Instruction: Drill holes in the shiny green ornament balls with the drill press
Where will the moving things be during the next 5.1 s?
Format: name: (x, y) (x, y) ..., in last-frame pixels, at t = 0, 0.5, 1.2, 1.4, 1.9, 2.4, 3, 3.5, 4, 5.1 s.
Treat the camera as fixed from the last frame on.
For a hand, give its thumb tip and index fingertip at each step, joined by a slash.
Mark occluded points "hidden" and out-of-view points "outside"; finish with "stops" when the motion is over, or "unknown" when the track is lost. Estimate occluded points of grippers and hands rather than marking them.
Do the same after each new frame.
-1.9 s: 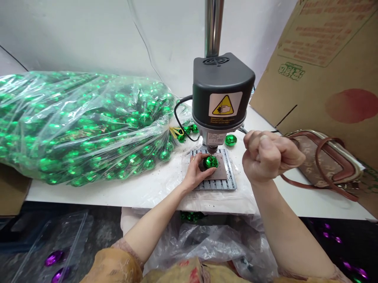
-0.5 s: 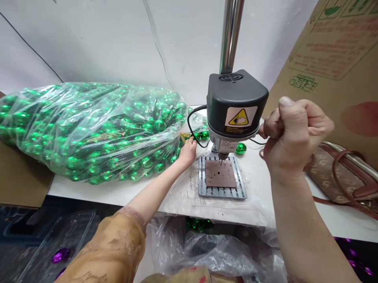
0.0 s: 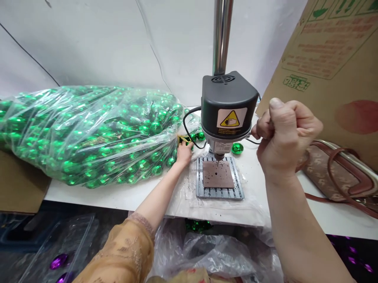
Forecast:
shiny green ornament ball: (185, 144) (188, 144) (212, 168) (215, 168) (218, 169) (218, 169) (218, 169) (218, 169) (217, 169) hidden
metal drill press lever: (253, 131) (253, 131) (254, 132) (254, 132) (255, 132) (253, 139) (253, 141) (253, 143) (252, 139) (253, 131)
left hand: (190, 147)/(193, 143) (193, 144)/(189, 139) (214, 171)/(209, 160) (218, 173)/(212, 160) (223, 174)/(216, 161) (223, 176)/(217, 162) (223, 176)/(217, 163) (223, 176)/(217, 163) (223, 176)/(217, 162) (196, 143)/(198, 138)
right hand: (274, 101)/(275, 130) (274, 101)/(276, 129) (277, 97)/(278, 130) (281, 95)/(276, 130) (279, 95)/(276, 129) (275, 123)/(276, 150) (266, 144)/(273, 165) (263, 152)/(271, 170) (271, 128)/(275, 154) (272, 101)/(277, 130)

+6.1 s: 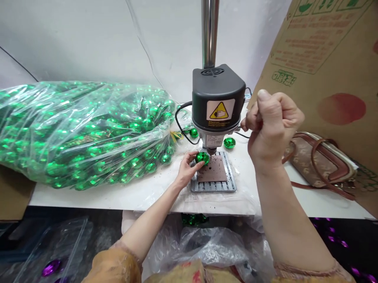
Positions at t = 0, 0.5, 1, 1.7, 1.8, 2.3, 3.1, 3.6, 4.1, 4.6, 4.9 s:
shiny green ornament ball: (203, 158) (209, 162) (212, 165) (211, 164) (212, 163) (212, 164) (210, 227) hidden hidden hidden hidden
shiny green ornament ball: (229, 143) (229, 143) (229, 143) (229, 143) (229, 143) (229, 143) (229, 143) (241, 161) (257, 187) (199, 163) (204, 158)
metal drill press lever: (243, 124) (245, 125) (245, 125) (243, 132) (243, 133) (243, 135) (243, 126) stops
left hand: (204, 161)/(198, 153) (211, 168)/(205, 155) (216, 169)/(209, 158) (216, 170)/(209, 158) (216, 169)/(209, 158) (216, 169)/(208, 159) (217, 229)/(219, 216) unknown
right hand: (260, 91)/(264, 122) (263, 90)/(265, 122) (264, 90)/(265, 123) (257, 132)/(262, 153) (256, 135)/(261, 155) (251, 148)/(258, 163) (262, 93)/(263, 127) (257, 98)/(264, 127) stops

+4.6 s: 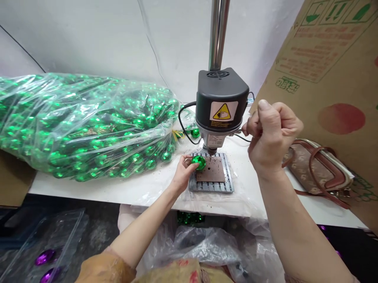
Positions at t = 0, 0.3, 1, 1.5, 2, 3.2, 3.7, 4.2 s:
shiny green ornament ball: (198, 163) (205, 158) (211, 165) (211, 163) (211, 164) (199, 224) hidden hidden
left hand: (200, 162)/(193, 156) (207, 160)/(202, 151) (214, 171)/(209, 160) (214, 170)/(209, 160) (214, 170)/(209, 160) (203, 231)/(204, 218) (180, 153)/(188, 149) (196, 137)/(196, 130)
right hand: (261, 102)/(264, 130) (261, 102)/(263, 131) (266, 101)/(264, 130) (260, 125)/(264, 149) (253, 140)/(260, 158) (259, 99)/(263, 129) (261, 102)/(264, 130) (257, 103)/(262, 130)

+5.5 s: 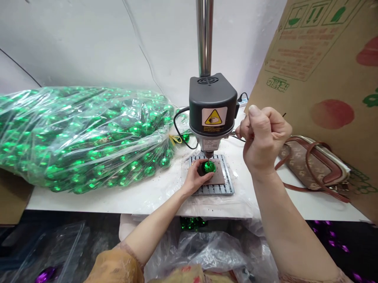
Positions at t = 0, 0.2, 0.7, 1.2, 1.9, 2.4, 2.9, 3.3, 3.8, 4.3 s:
shiny green ornament ball: (209, 167) (208, 167) (209, 166) (209, 166) (204, 210) hidden hidden hidden hidden hidden
shiny green ornament ball: (185, 138) (185, 138) (185, 138) (185, 138) (185, 138) (185, 138) (185, 140) (187, 166) (204, 166) (207, 166)
left hand: (213, 172)/(208, 161) (213, 173)/(208, 161) (214, 173)/(207, 162) (214, 173)/(207, 162) (215, 218)/(206, 204) (180, 156)/(186, 151) (189, 142)/(189, 137) (187, 165)/(184, 159) (206, 170)/(204, 158) (211, 170)/(205, 160)
right hand: (252, 107)/(255, 135) (251, 113)/(255, 139) (248, 138)/(256, 157) (245, 149)/(252, 164) (250, 103)/(255, 132) (251, 104)/(255, 133) (251, 108)/(254, 134) stops

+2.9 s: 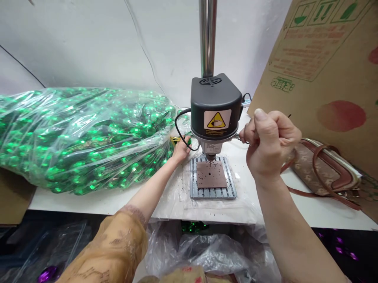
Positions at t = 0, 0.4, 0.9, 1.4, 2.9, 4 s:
shiny green ornament ball: (186, 141) (188, 171) (206, 170) (209, 170) (211, 170) (204, 184)
left hand: (190, 143)/(191, 138) (189, 168)/(186, 160) (208, 173)/(205, 160) (213, 173)/(207, 162) (217, 176)/(210, 164) (211, 184)/(203, 174)
right hand: (258, 110)/(259, 138) (259, 112)/(260, 140) (259, 113)/(262, 141) (260, 112)/(260, 141) (250, 150)/(259, 167) (254, 98)/(261, 131)

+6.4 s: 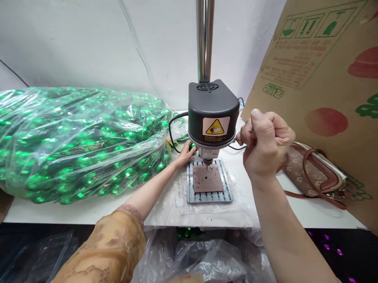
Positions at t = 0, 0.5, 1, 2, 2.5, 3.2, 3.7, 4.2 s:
shiny green ornament ball: hidden (191, 157) (198, 172) (207, 175) stops
metal drill press lever: (237, 138) (240, 140) (241, 141) (241, 141) (240, 143) (238, 147) (238, 149) (239, 140)
right hand: (254, 112)/(258, 140) (255, 111)/(259, 140) (255, 111)/(259, 140) (256, 111)/(259, 140) (257, 120)/(260, 147) (252, 150)/(259, 170) (247, 161)/(258, 177) (250, 114)/(258, 143)

